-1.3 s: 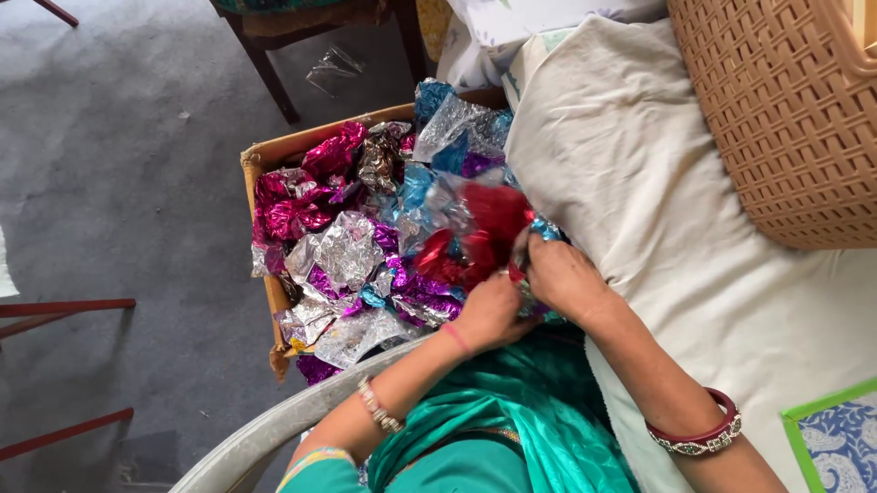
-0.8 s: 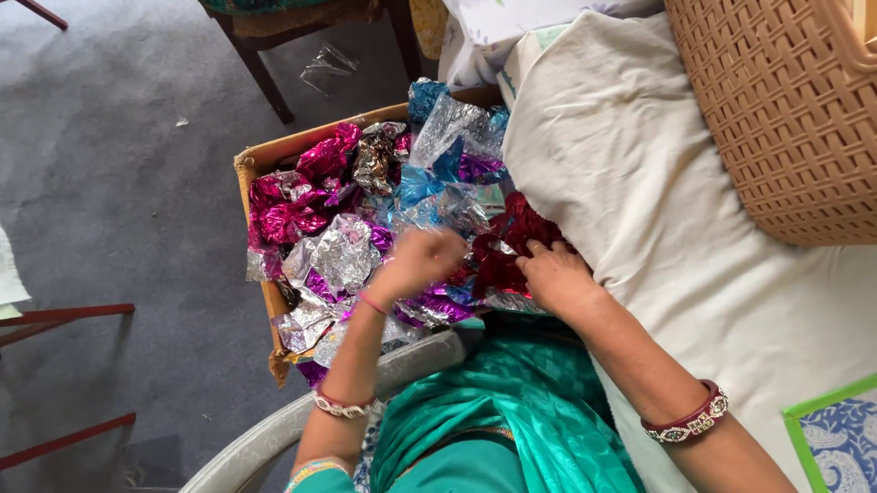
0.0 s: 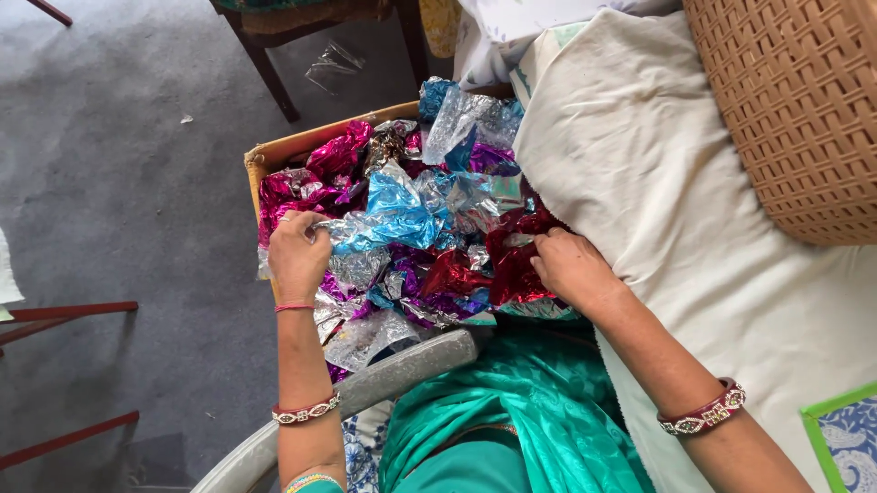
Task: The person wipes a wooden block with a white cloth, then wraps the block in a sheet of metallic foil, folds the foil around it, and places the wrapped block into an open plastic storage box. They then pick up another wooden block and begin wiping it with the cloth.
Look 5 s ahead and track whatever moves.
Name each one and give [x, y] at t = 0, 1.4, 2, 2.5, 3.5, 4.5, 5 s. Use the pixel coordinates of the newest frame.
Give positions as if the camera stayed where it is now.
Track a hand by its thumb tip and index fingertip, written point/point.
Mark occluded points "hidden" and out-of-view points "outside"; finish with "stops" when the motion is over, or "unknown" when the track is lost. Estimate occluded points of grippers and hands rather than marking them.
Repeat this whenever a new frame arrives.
blue and silver foil sheet: [391, 219] [387, 205] [566, 180] [841, 448] outside outside outside
crumpled red foil sheet: [504, 260] [481, 241] [832, 375] stops
left hand: [324, 228]/[326, 218] [344, 239]/[356, 225] [480, 234]/[502, 192] [728, 448]/[811, 476] [860, 491]/[849, 477] outside/[869, 413] [803, 340]/[834, 339]
right hand: [535, 261]/[540, 247] [486, 231]/[475, 215] [564, 249]/[562, 240] outside outside outside outside

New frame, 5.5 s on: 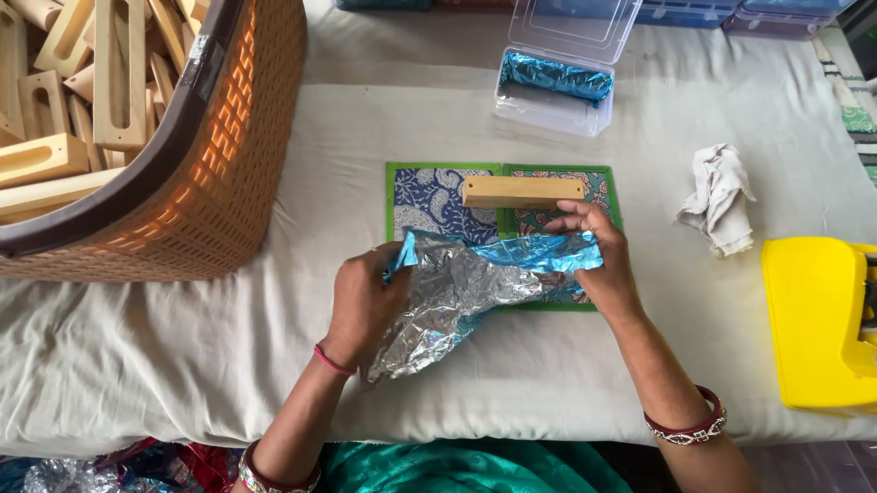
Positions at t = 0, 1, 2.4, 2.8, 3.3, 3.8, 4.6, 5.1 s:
blue and silver foil sheet: [466, 288] [464, 281] [457, 291] [455, 292] [469, 286] [467, 293] [453, 300] [463, 302]
left hand: [404, 271]/[415, 249] [355, 241]/[351, 276] [434, 299]/[430, 243] [489, 380]/[505, 363] [495, 313]/[501, 271] [493, 318]/[502, 271] [480, 326]/[489, 276] [455, 321]/[463, 274]
right hand: [555, 244]/[561, 210] [581, 211]/[574, 221] [563, 220]/[567, 234] [570, 213]/[576, 225] [590, 228]/[606, 204] [571, 327]/[565, 317] [504, 250]/[500, 230] [528, 234]/[497, 207]

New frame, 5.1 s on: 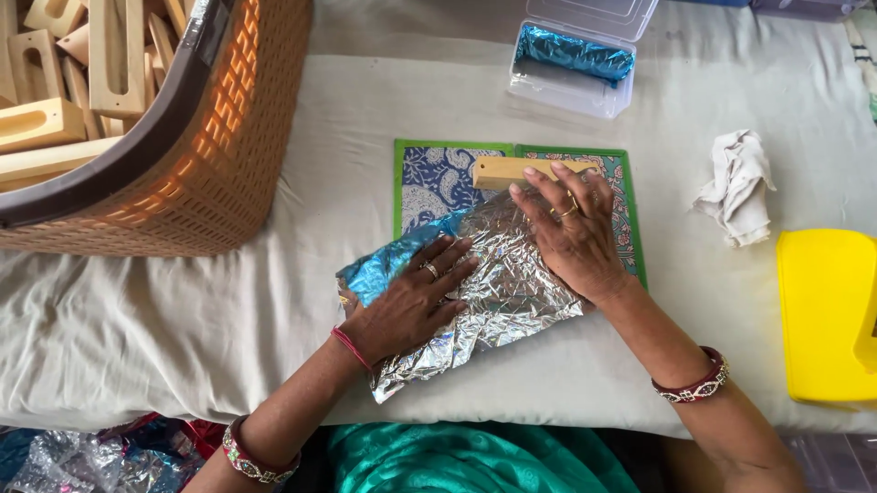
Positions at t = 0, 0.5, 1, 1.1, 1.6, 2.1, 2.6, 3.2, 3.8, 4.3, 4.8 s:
left hand: [464, 306]/[473, 259] [465, 307]/[473, 259] [462, 339]/[468, 290] [493, 375]/[499, 327] [495, 293]/[481, 233] [449, 299]/[427, 241] [451, 299]/[430, 240] [445, 300]/[418, 240] [443, 299]/[397, 238] [315, 236]/[320, 225] [337, 258]/[342, 239]
right hand: [540, 220]/[511, 191] [539, 223]/[512, 199] [540, 231]/[517, 215] [540, 230]/[518, 213] [539, 234]/[518, 212] [556, 232]/[550, 206] [434, 280]/[419, 230] [538, 254]/[543, 202] [458, 270]/[441, 219] [446, 272]/[427, 225] [448, 274]/[429, 227]

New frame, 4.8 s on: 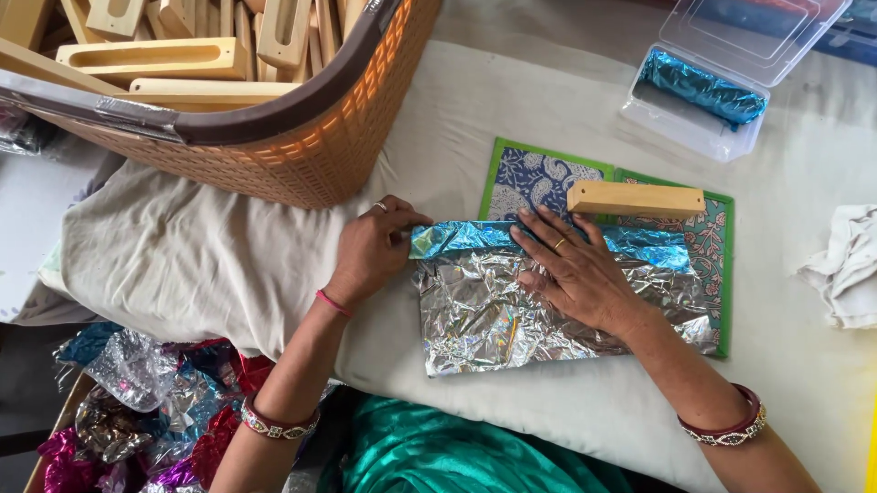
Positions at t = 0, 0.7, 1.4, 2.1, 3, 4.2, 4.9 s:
blue and silver foil sheet: [534, 297] [544, 301] [546, 298] [546, 297] [549, 300] [564, 323] [575, 321]
left hand: [418, 238]/[427, 222] [456, 257]/[477, 209] [508, 290]/[511, 233] [507, 292]/[508, 234] [507, 293]/[507, 235] [531, 262]/[544, 213] [535, 241]/[535, 186]
right hand: [522, 280]/[513, 229] [518, 280]/[512, 231] [642, 273]/[651, 233] [673, 257]/[674, 246] [655, 234]/[659, 198] [624, 285]/[625, 285] [639, 306]/[636, 305]

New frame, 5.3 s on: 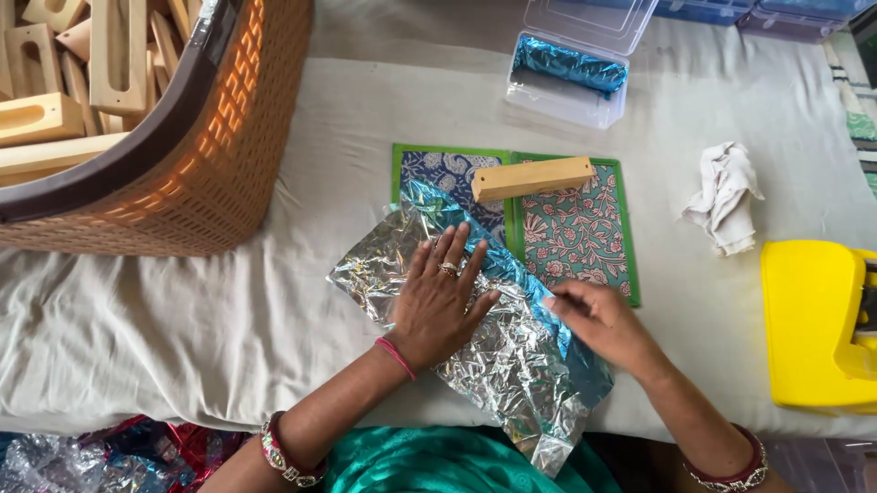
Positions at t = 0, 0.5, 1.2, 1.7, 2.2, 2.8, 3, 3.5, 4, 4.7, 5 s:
blue and silver foil sheet: [486, 322] [486, 326] [483, 314] [480, 320] [479, 315] [482, 317] [492, 315] [486, 295] [490, 295] [490, 295] [501, 301]
stacked wooden block pair: [533, 178] [530, 179] [542, 270] [529, 283] [576, 190] [599, 202] stops
left hand: [496, 293]/[481, 239] [500, 299]/[492, 244] [477, 293]/[481, 246] [473, 293]/[475, 249] [476, 293]/[477, 247] [479, 295]/[482, 249] [491, 276]/[501, 232] [498, 251]/[502, 214] [509, 223]/[514, 182] [520, 238]/[521, 192] [520, 237]/[521, 192]
right hand: [551, 302]/[545, 297] [535, 200]/[531, 166] [537, 284]/[542, 266] [522, 306]/[540, 273] [575, 212]/[585, 170] [496, 245]/[502, 230] [524, 232]/[526, 224] [522, 224]/[507, 185] [524, 238]/[518, 207] [543, 401]/[553, 326] [587, 379]/[587, 347]

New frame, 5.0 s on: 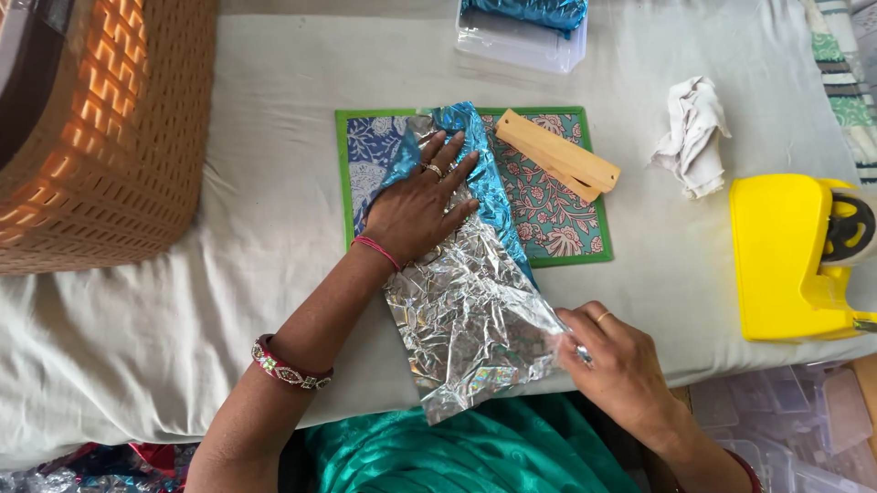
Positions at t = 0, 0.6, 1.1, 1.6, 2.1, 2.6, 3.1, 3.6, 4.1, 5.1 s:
stacked wooden block pair: [556, 155] [556, 155] [544, 150] [539, 143] [494, 126] [411, 141] [408, 148] stops
left hand: [475, 202]/[473, 152] [475, 202]/[473, 151] [472, 203]/[470, 152] [473, 205]/[470, 152] [473, 207]/[468, 155] [455, 207]/[450, 170] [305, 142]/[304, 125] [335, 150]/[323, 125] [372, 160]/[331, 124] [342, 143]/[315, 115]
right hand: [556, 343]/[555, 312] [586, 339]/[584, 314] [547, 167]/[563, 131] [544, 169]/[562, 133] [506, 162]/[510, 110] [434, 161]/[412, 119] [432, 165]/[407, 124] [432, 164]/[406, 125] [483, 145]/[475, 104] [467, 132]/[470, 90]

